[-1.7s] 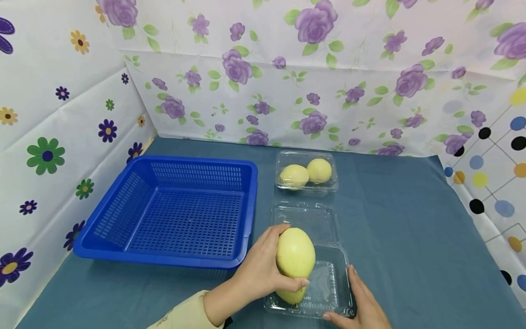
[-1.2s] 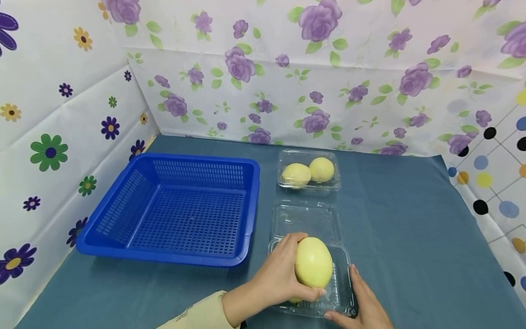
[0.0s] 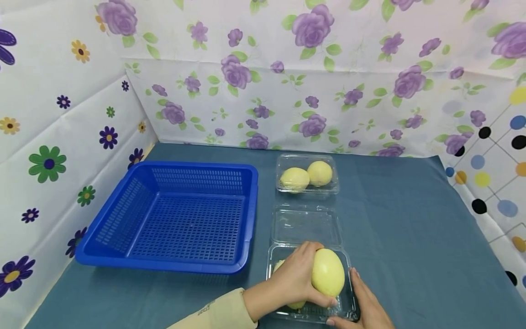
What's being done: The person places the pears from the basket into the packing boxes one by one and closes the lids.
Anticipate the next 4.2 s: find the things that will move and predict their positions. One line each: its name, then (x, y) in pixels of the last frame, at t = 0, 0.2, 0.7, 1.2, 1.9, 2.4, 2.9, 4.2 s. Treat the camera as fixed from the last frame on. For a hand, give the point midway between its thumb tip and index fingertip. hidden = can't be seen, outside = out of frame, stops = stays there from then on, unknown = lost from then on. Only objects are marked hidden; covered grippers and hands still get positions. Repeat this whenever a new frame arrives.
pale yellow pear: (326, 273) (328, 274) (330, 275) (331, 280) (331, 284) (326, 257) stops
left hand: (326, 270) (327, 271) (329, 271) (329, 278) (330, 277) (307, 239) (274, 231) (272, 230)
right hand: (336, 286) (337, 286) (336, 285) (337, 286) (337, 286) (343, 256) (340, 240) unknown

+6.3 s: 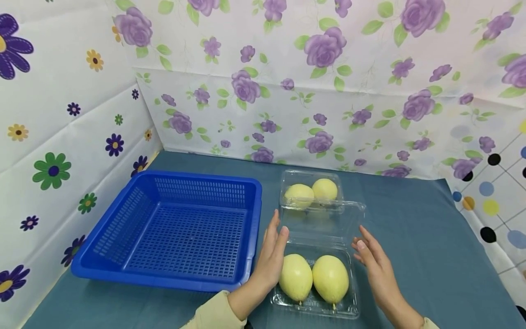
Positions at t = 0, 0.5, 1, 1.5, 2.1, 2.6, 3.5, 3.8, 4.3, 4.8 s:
left hand: (278, 216) (277, 219) (279, 229) (278, 232) (276, 237) (276, 243) (276, 254) (276, 259) (277, 263) (278, 270)
right hand: (354, 230) (359, 231) (361, 240) (361, 243) (360, 251) (358, 248) (353, 263) (353, 270) (349, 277) (347, 281)

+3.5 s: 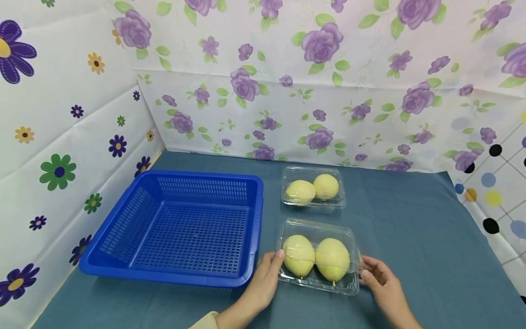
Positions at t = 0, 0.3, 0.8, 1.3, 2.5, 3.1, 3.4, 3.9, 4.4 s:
left hand: (278, 249) (279, 254) (279, 258) (280, 265) (283, 274) stops
right hand: (354, 257) (355, 264) (351, 271) (349, 274) (350, 282) stops

